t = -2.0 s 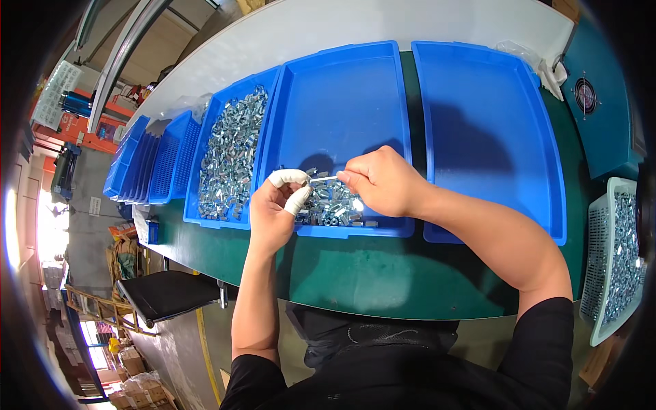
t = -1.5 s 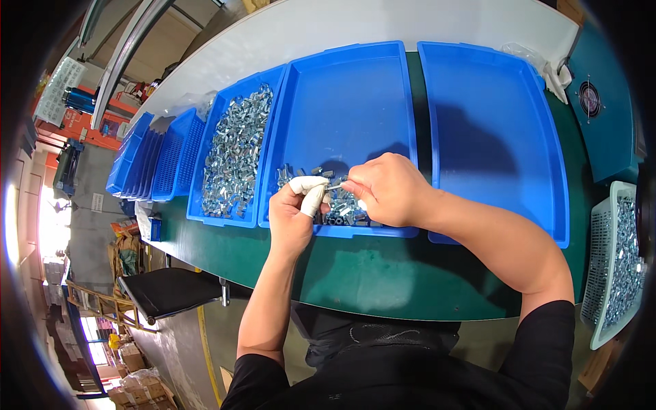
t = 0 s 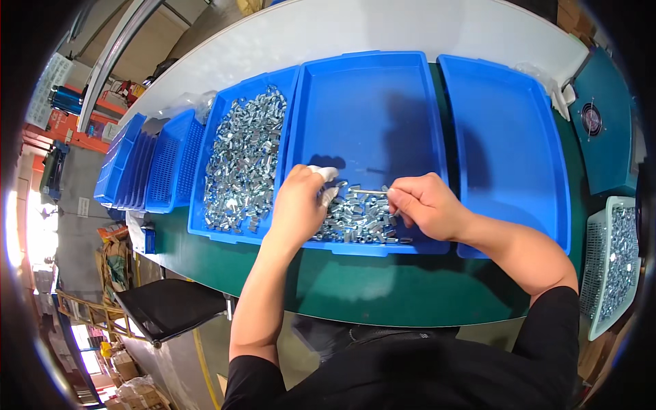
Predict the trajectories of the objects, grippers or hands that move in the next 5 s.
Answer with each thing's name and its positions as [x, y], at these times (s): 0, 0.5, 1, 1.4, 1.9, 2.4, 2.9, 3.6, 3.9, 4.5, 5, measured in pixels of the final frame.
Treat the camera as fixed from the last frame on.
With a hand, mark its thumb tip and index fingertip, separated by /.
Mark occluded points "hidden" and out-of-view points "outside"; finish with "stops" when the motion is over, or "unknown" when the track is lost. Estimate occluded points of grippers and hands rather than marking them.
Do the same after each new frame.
thin metal gauge rod: [371, 192] [367, 191] [370, 217] [365, 204] [364, 182] [366, 192] [374, 217] [366, 195] [366, 195] [368, 194] [373, 206]
small silver sleeve nut: hidden [348, 190] [355, 221] hidden hidden hidden hidden hidden hidden hidden hidden
small silver sleeve nut: hidden hidden hidden hidden hidden [343, 196] [361, 222] hidden hidden hidden hidden
small silver sleeve nut: hidden hidden hidden hidden hidden hidden hidden hidden hidden [348, 195] [360, 211]
left hand: [328, 190]/[334, 174] [343, 189]/[342, 177] [371, 216]/[368, 206] [332, 204]/[330, 201] [343, 198]/[341, 179] [344, 199]/[339, 190] [373, 219]/[369, 210] [294, 199]/[291, 187] [340, 202]/[352, 185] [341, 185]/[346, 182] [373, 207]/[371, 202]
right hand: [391, 193]/[397, 212] [384, 190]/[390, 206] [382, 209]/[395, 226] [384, 198]/[395, 213] [385, 180]/[392, 198] [383, 187]/[392, 201] [384, 210]/[399, 224] [383, 189]/[397, 209] [384, 189]/[396, 209] [386, 189]/[394, 206] [387, 204]/[401, 212]

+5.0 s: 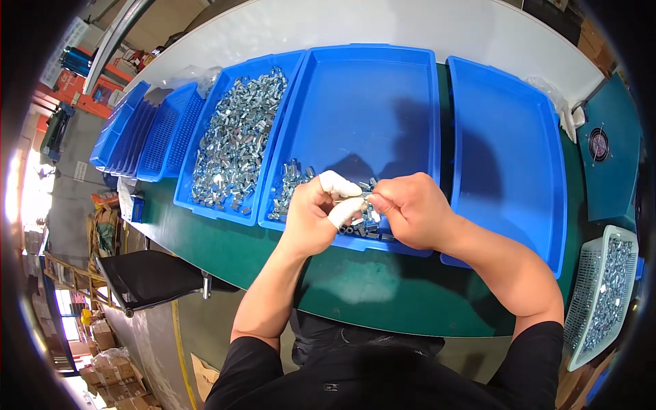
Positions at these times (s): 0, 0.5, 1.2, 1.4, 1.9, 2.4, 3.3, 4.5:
thin metal gauge rod: [358, 197] [363, 186] [353, 176] [352, 179] [347, 182] [347, 181] [352, 187] [353, 213]
small silver sleeve nut: hidden hidden hidden hidden hidden hidden [335, 186] [340, 217]
left hand: [358, 199]/[356, 193] [355, 198]/[351, 185] [247, 172]/[242, 166] [270, 176]/[276, 160] [294, 194]/[299, 184] [311, 179]/[324, 164] [329, 188]/[327, 179] [356, 217]/[349, 212]
right hand: [373, 197]/[387, 208] [372, 185]/[383, 210] [373, 172]/[381, 198] [370, 176]/[379, 200] [367, 178]/[378, 201] [368, 176]/[378, 200] [368, 185]/[376, 200] [360, 204]/[376, 227]

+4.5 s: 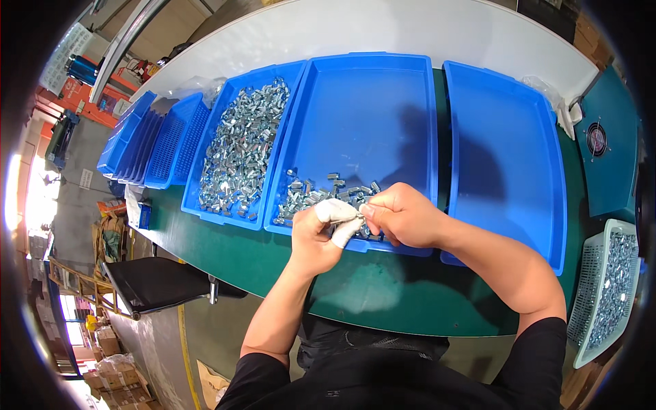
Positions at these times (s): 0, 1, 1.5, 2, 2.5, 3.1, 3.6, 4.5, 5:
thin metal gauge rod: [357, 216] [351, 182] [353, 192] [359, 196] [354, 206] [345, 197] [346, 195] [355, 198] [358, 209]
small silver sleeve nut: hidden hidden [337, 192] [345, 199] [341, 208] hidden hidden hidden hidden
left hand: [359, 220]/[353, 215] [323, 177]/[334, 160] [331, 193]/[329, 181] [341, 196]/[337, 194] [357, 214]/[352, 204] [263, 184]/[259, 169] [290, 167]/[288, 162] [340, 202]/[338, 197] [348, 206]/[346, 199]
right hand: [363, 208]/[379, 230] [370, 179]/[380, 201] [371, 191]/[378, 203] [374, 196]/[380, 201] [368, 204]/[379, 222] [368, 194]/[378, 210] [367, 191]/[379, 208] [369, 196]/[384, 205] [366, 211]/[380, 212]

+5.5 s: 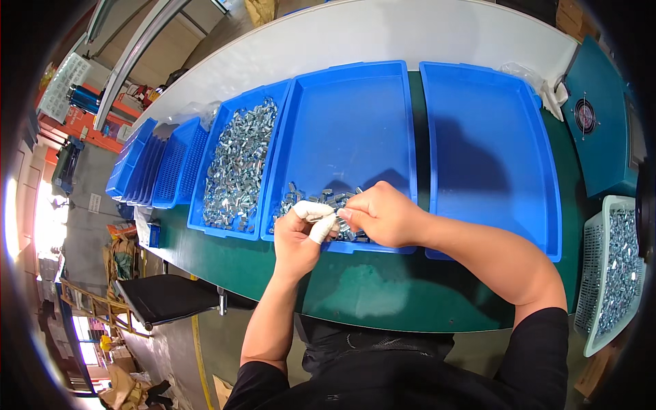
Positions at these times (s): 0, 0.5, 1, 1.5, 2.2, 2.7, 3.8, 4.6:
thin metal gauge rod: [337, 215] [325, 198] [328, 197] [330, 199] [339, 214] [336, 192] stops
small silver sleeve nut: hidden hidden hidden [314, 201] [325, 218] hidden hidden hidden
left hand: [331, 217]/[329, 210] [242, 190]/[237, 185] [288, 183]/[285, 174] [308, 197]/[311, 192] [339, 212]/[336, 205] [301, 202]/[299, 186] [312, 182]/[307, 174] [316, 201]/[319, 191]
right hand: [344, 211]/[360, 224] [344, 196]/[358, 208] [348, 195]/[355, 205] [348, 198]/[354, 207] [349, 205]/[363, 223] [352, 189]/[363, 209] [350, 186]/[363, 208] [353, 191]/[363, 208]

